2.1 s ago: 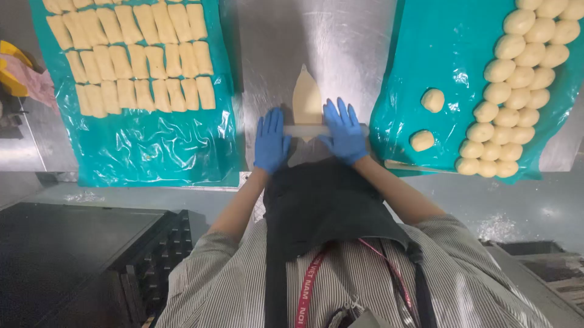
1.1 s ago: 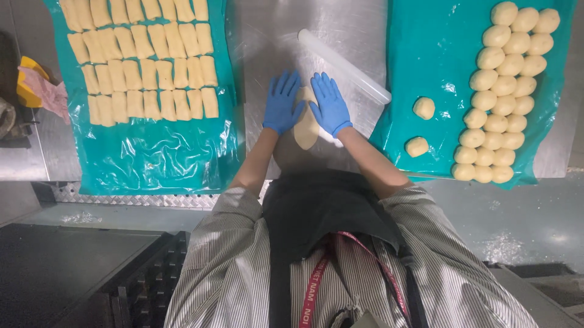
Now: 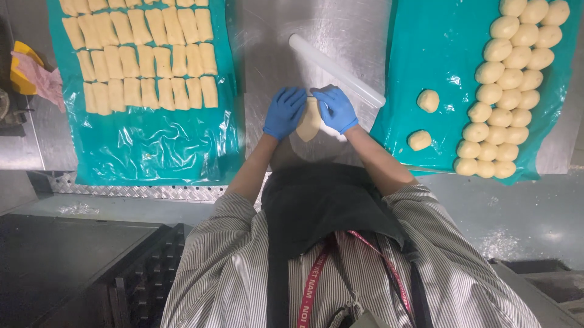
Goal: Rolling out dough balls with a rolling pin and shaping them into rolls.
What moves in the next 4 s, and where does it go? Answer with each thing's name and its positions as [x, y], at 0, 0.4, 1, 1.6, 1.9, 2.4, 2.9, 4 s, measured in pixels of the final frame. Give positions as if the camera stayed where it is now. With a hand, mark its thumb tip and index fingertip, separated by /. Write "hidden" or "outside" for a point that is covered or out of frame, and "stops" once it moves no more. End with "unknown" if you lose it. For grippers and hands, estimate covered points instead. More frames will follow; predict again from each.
pale yellow dough piece: [308, 118] [308, 122] [307, 113] [307, 108] [306, 112] [305, 109] [305, 111] [237, 115]
left hand: [302, 109]/[305, 96] [306, 146]/[305, 104] [305, 122]/[294, 87] [301, 116]/[296, 85] [300, 122]/[300, 102] [300, 117]/[298, 100] [298, 117]/[301, 100] [231, 112]/[233, 109]
right hand: [319, 99]/[311, 91] [311, 131]/[305, 101] [307, 129]/[310, 90] [309, 118]/[310, 86] [310, 122]/[306, 102] [313, 116]/[308, 98] [312, 117]/[308, 102] [283, 129]/[269, 101]

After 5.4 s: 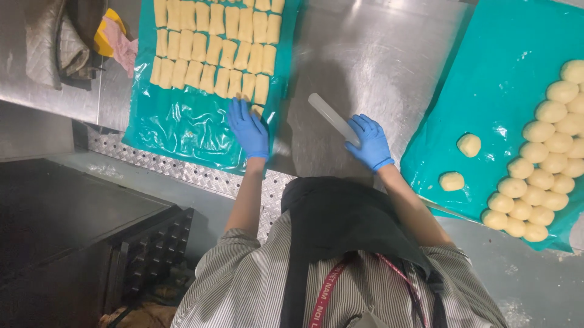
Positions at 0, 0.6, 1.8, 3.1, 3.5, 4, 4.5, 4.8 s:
white rolling pin: [347, 131] [370, 117] [365, 100] [358, 102] [355, 111] [359, 116] [358, 136] [361, 117]
pale yellow dough piece: [511, 188] [511, 188] [538, 195] [352, 128] [359, 131] stops
left hand: [252, 112]/[241, 101] [367, 138]/[378, 114] [374, 115]/[375, 93] [344, 135]/[343, 123] [339, 123]/[343, 111] [338, 119]/[346, 104] [337, 140]/[339, 121] [347, 97]/[341, 70]
right hand: [347, 144]/[350, 120] [428, 139]/[448, 125] [547, 199]/[552, 195] [350, 138]/[356, 120] [372, 125]/[375, 113] [379, 126]/[375, 106] [373, 145]/[375, 122] [379, 99]/[392, 78]

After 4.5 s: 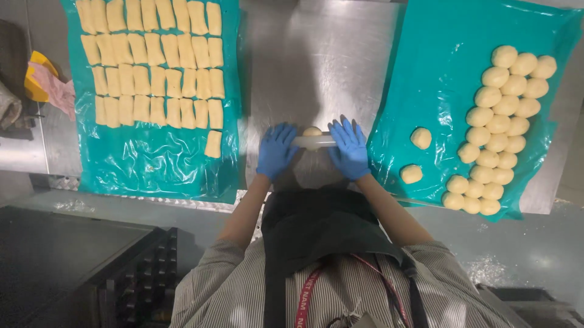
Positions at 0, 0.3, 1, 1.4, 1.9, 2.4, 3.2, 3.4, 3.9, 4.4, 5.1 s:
white rolling pin: [315, 141] [315, 120] [314, 123] [316, 148] [315, 174] [311, 131] [321, 159] [319, 176] [301, 153] [263, 129] [263, 129]
pale yellow dough piece: [312, 138] [312, 138] [312, 138] [312, 138] [312, 138] [312, 138] [312, 138] [312, 138] [312, 138] [308, 153] [306, 159]
left hand: [296, 147]/[295, 128] [298, 103]/[287, 78] [297, 97]/[282, 72] [302, 135]/[285, 113] [292, 171]/[297, 159] [292, 96]/[277, 71] [304, 132]/[292, 110] [302, 173]/[297, 152] [296, 127]/[287, 105] [299, 131]/[302, 117] [303, 135]/[302, 118]
right hand: [330, 148]/[327, 127] [328, 101]/[337, 79] [330, 99]/[326, 88] [326, 136]/[338, 114] [335, 175]/[332, 160] [325, 119]/[320, 99] [329, 135]/[344, 115] [329, 172]/[334, 151] [324, 127]/[322, 105] [319, 123]/[316, 114] [308, 137]/[306, 116]

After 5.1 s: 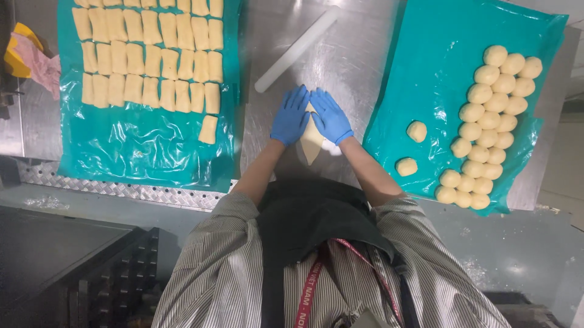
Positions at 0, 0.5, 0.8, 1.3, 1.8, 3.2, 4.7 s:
white rolling pin: [297, 50] [297, 50] [313, 45] [313, 60] stops
pale yellow dough piece: [311, 135] [311, 133] [308, 127] [313, 128] [311, 120] [309, 115] [310, 112]
left hand: [308, 114]/[308, 96] [305, 124]/[308, 113] [293, 102]/[289, 80] [314, 149]/[311, 111] [311, 139]/[304, 106] [302, 121]/[293, 91] [298, 116]/[297, 100]
right hand: [313, 114]/[313, 92] [315, 119]/[310, 112] [323, 107]/[319, 92] [313, 139]/[316, 102] [311, 138]/[314, 106] [315, 120]/[314, 93] [319, 112]/[316, 102]

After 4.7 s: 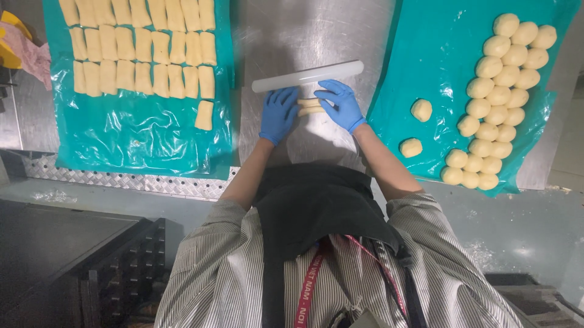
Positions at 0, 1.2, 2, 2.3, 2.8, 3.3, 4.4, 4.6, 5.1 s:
white rolling pin: [308, 77] [308, 77] [308, 77] [308, 77] [277, 134] [289, 129] [280, 57] [266, 50] [249, 43]
pale yellow dough piece: [310, 106] [308, 108] [300, 106] [272, 96] [189, 107] [188, 108] [193, 123] stops
pale yellow dough piece: [456, 159] [456, 159] [456, 159] [456, 159] [456, 159] [456, 159] [466, 160] [468, 160] [473, 165]
left hand: [298, 109]/[296, 92] [300, 107]/[300, 100] [295, 104]/[304, 100] [269, 99]/[272, 89] [188, 104]/[184, 99] [185, 105]/[174, 108] [271, 92]/[265, 74] [261, 92]/[256, 76] [288, 110]/[291, 95]
right hand: [319, 105]/[316, 95] [309, 114]/[306, 105] [304, 105]/[308, 88] [303, 105]/[303, 83] [304, 134]/[297, 117] [310, 133]/[301, 114] [458, 141]/[471, 131] [454, 160]/[469, 147] [465, 165]/[478, 158]

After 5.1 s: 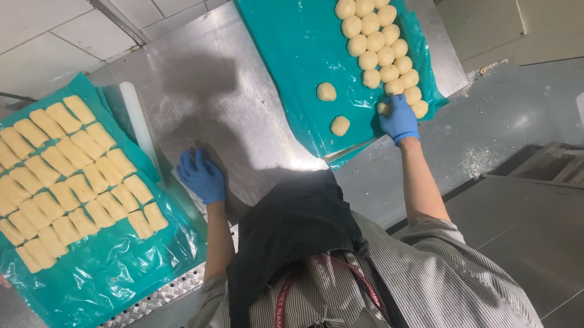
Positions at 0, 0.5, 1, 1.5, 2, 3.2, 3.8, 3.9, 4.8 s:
white rolling pin: [141, 132] [141, 132] [141, 132] [141, 132] [141, 132] [224, 143] [238, 151] [233, 144] [229, 138]
pale yellow dough piece: [386, 108] [416, 101] [440, 76] [229, 145] [225, 152] [213, 144] stops
left hand: [208, 161]/[200, 149] [195, 160]/[171, 154] [181, 167]/[162, 161] [231, 154]/[224, 145] [231, 159]/[225, 147] [210, 163]/[203, 143] [227, 159]/[206, 142] [216, 145]/[194, 129] [199, 125]/[170, 110]
right hand: [381, 112]/[386, 100] [426, 109]/[433, 92] [443, 91]/[459, 52] [240, 144]/[228, 132] [239, 154]/[230, 140] [242, 136]/[224, 119] [246, 140]/[237, 117] [236, 121]/[232, 102] [223, 113]/[217, 85]

